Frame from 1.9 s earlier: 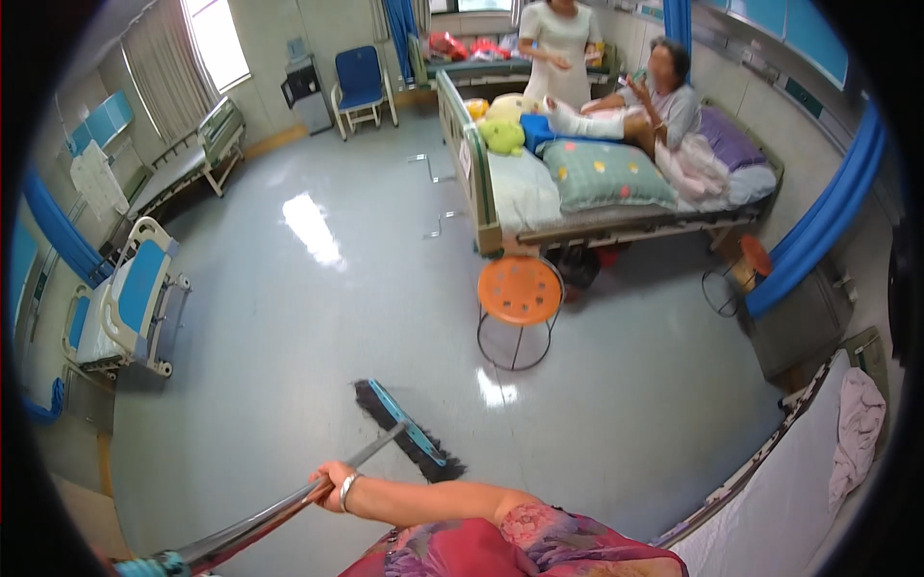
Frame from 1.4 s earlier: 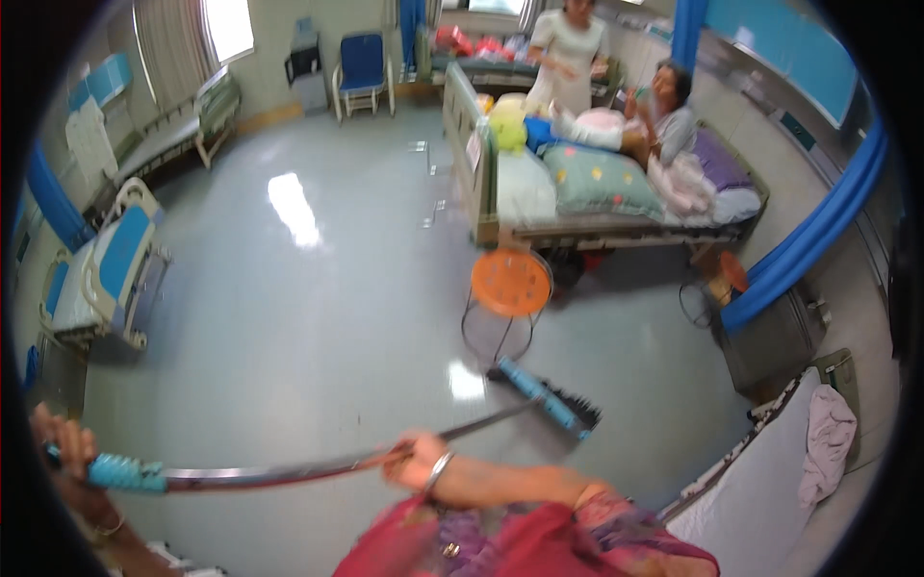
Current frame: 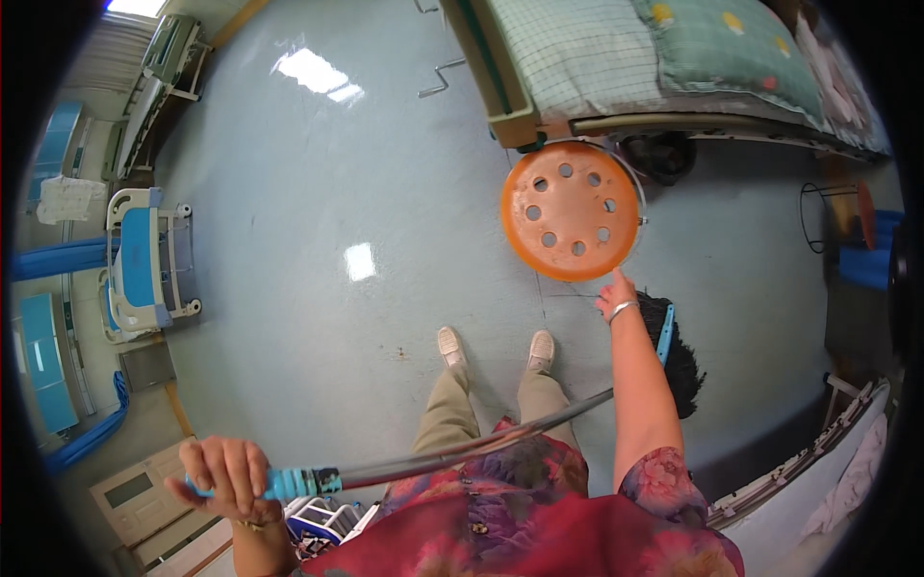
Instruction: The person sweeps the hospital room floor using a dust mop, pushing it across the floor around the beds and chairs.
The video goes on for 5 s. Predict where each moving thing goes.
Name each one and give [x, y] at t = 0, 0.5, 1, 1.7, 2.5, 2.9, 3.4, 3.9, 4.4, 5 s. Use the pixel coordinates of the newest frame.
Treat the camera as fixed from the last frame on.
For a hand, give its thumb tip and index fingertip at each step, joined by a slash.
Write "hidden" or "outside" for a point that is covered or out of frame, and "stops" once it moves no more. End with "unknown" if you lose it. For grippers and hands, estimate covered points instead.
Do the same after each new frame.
dust mop with black strands and blue-grip metal handle: [661, 351] [547, 310] [567, 327] [569, 364] [619, 297] [727, 285] [792, 253] [834, 255] [864, 293] [875, 337]
round orange stool with wire legs: [570, 211] [540, 240] [454, 189] [434, 201] stops
left hand: [175, 475]/[207, 484] [201, 425]/[225, 437] [211, 438]/[230, 449] [110, 464]/[126, 468] [185, 472]/[170, 450] [283, 489]/[253, 453] [504, 233]/[460, 168] [791, 115]/[766, 75] unknown
right hand: [618, 271]/[617, 277] [562, 287]/[571, 298] [475, 259]/[488, 257] [488, 361]/[486, 373] [443, 336]/[442, 338] [566, 312]/[565, 313] [656, 258]/[655, 259] [723, 246]/[721, 245] [789, 222]/[788, 223] [843, 237]/[842, 232]

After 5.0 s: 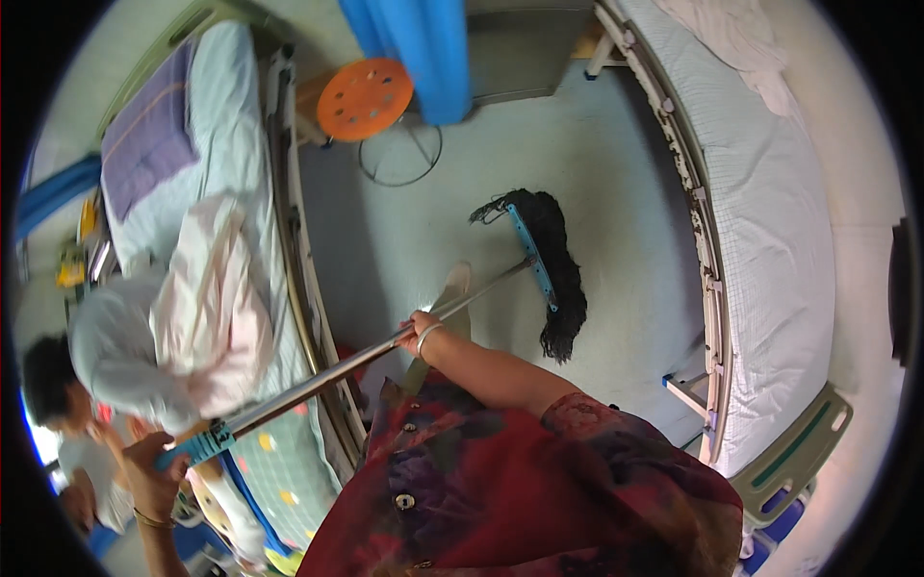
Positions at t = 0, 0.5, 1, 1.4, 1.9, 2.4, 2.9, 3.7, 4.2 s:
dust mop with black strands and blue-grip metal handle: [533, 260] [624, 199] [705, 201] [740, 250] [748, 328] [738, 393] [737, 373] [702, 263] [715, 352]
left hand: [189, 457]/[166, 444] [232, 97]/[198, 98] outside outside [782, 44]/[791, 53] [797, 175]/[805, 181] [782, 68]/[789, 90] unknown
right hand: [411, 314]/[405, 320] [484, 206]/[481, 208] [573, 165]/[570, 169] [650, 164]/[646, 161] [688, 221]/[683, 216] [707, 270]/[704, 264] [689, 264]/[686, 260] [674, 98]/[667, 94] [696, 221]/[698, 214]

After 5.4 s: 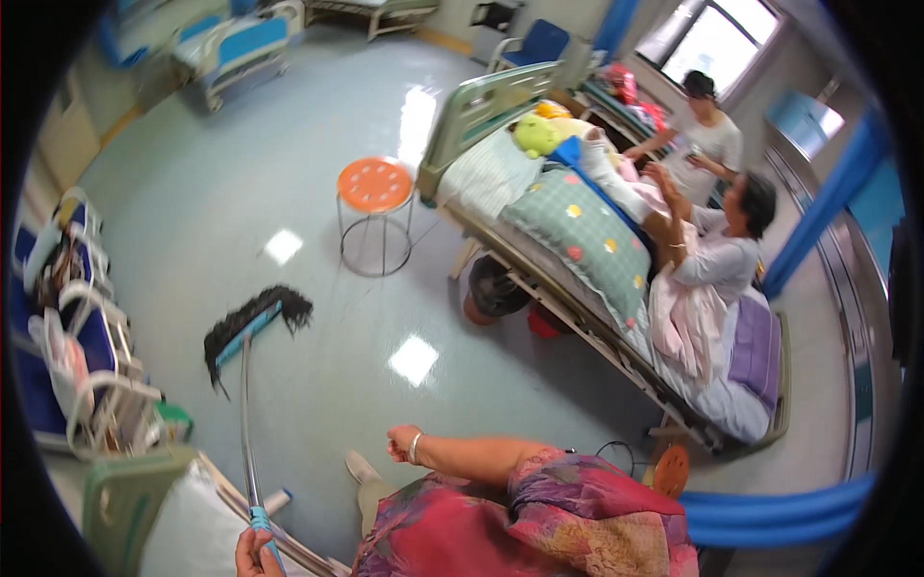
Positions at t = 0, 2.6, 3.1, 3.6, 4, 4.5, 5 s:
dust mop with black strands and blue-grip metal handle: [248, 330] [167, 160] [185, 163] [190, 210] [210, 249] [220, 277] [330, 325]
left hand: [262, 546]/[250, 531] [129, 290]/[139, 268] [158, 286]/[167, 266] [256, 288]/[273, 247] [315, 375]/[326, 363] [340, 382]/[346, 380] [487, 451]/[492, 452]

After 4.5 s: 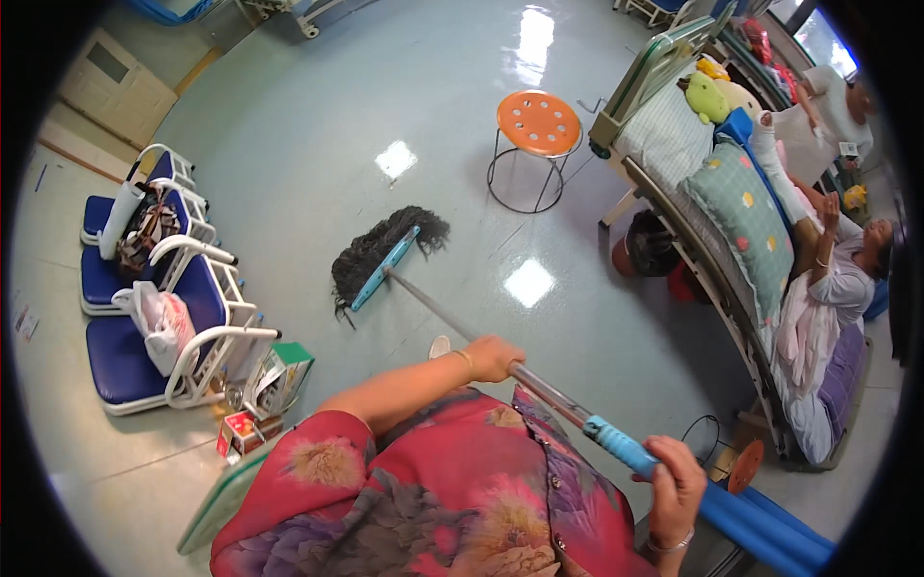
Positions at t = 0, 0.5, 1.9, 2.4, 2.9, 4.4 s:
dust mop with black strands and blue-grip metal handle: [385, 268] [511, 311] [344, 143] [301, 105] [271, 92] [181, 99]
left hand: [516, 369]/[521, 365] [639, 443]/[642, 443] [446, 246]/[450, 231] [346, 290]/[343, 288] [322, 238]/[321, 240] [218, 200]/[220, 203]
right hand: [665, 467]/[661, 448] [755, 529]/[754, 516] [589, 250]/[587, 241] [477, 135]/[480, 134] [410, 95]/[412, 95] [226, 104]/[233, 103]

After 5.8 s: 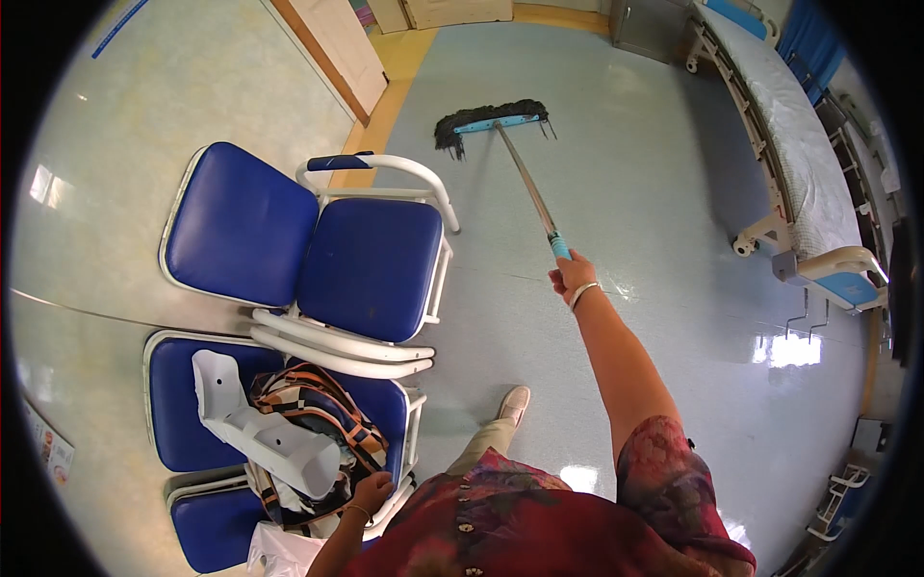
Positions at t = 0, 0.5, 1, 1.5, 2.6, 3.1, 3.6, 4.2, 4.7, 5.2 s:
dust mop with black strands and blue-grip metal handle: [495, 123] [524, 206] [599, 404] [673, 468] [787, 483] [767, 424] [806, 406] [837, 398] [852, 391] [865, 390]
left hand: [393, 486]/[391, 477] [418, 472]/[417, 461] [561, 517]/[584, 509] [578, 571]/[577, 572] [688, 496]/[689, 480] [600, 477]/[607, 446] [754, 442]/[748, 423] [817, 368]/[812, 362] [843, 338]/[839, 335] [855, 346]/[853, 344]
right hand: [559, 261]/[564, 252] [648, 465]/[648, 442] outside outside [680, 501]/[666, 498] [649, 415]/[630, 421] [737, 391]/[732, 392] [798, 373]/[794, 373] [825, 362]/[821, 362] [854, 370]/[850, 371]

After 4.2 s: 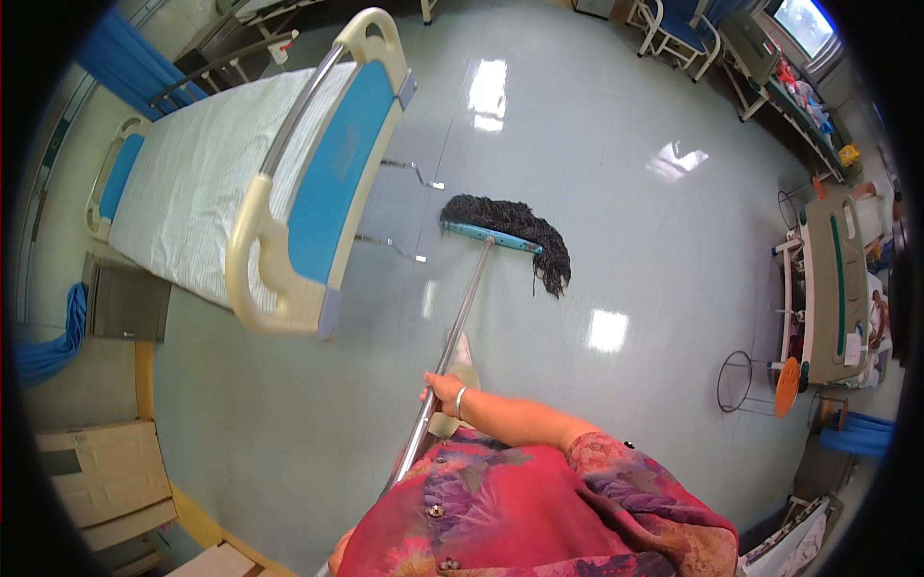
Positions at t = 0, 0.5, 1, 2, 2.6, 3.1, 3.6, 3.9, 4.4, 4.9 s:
dust mop with black strands and blue-grip metal handle: [491, 238] [501, 140] [520, 60] [533, 10] outside outside outside outside outside outside
left hand: [371, 536]/[367, 527] [348, 375]/[347, 371] [402, 197]/[400, 200] [425, 92]/[424, 95] [483, 17]/[481, 20] outside outside outside outside outside
right hand: [426, 375]/[426, 381] [431, 258]/[431, 265] [470, 124]/[472, 133] [504, 19]/[508, 26] outside outside outside outside outside outside

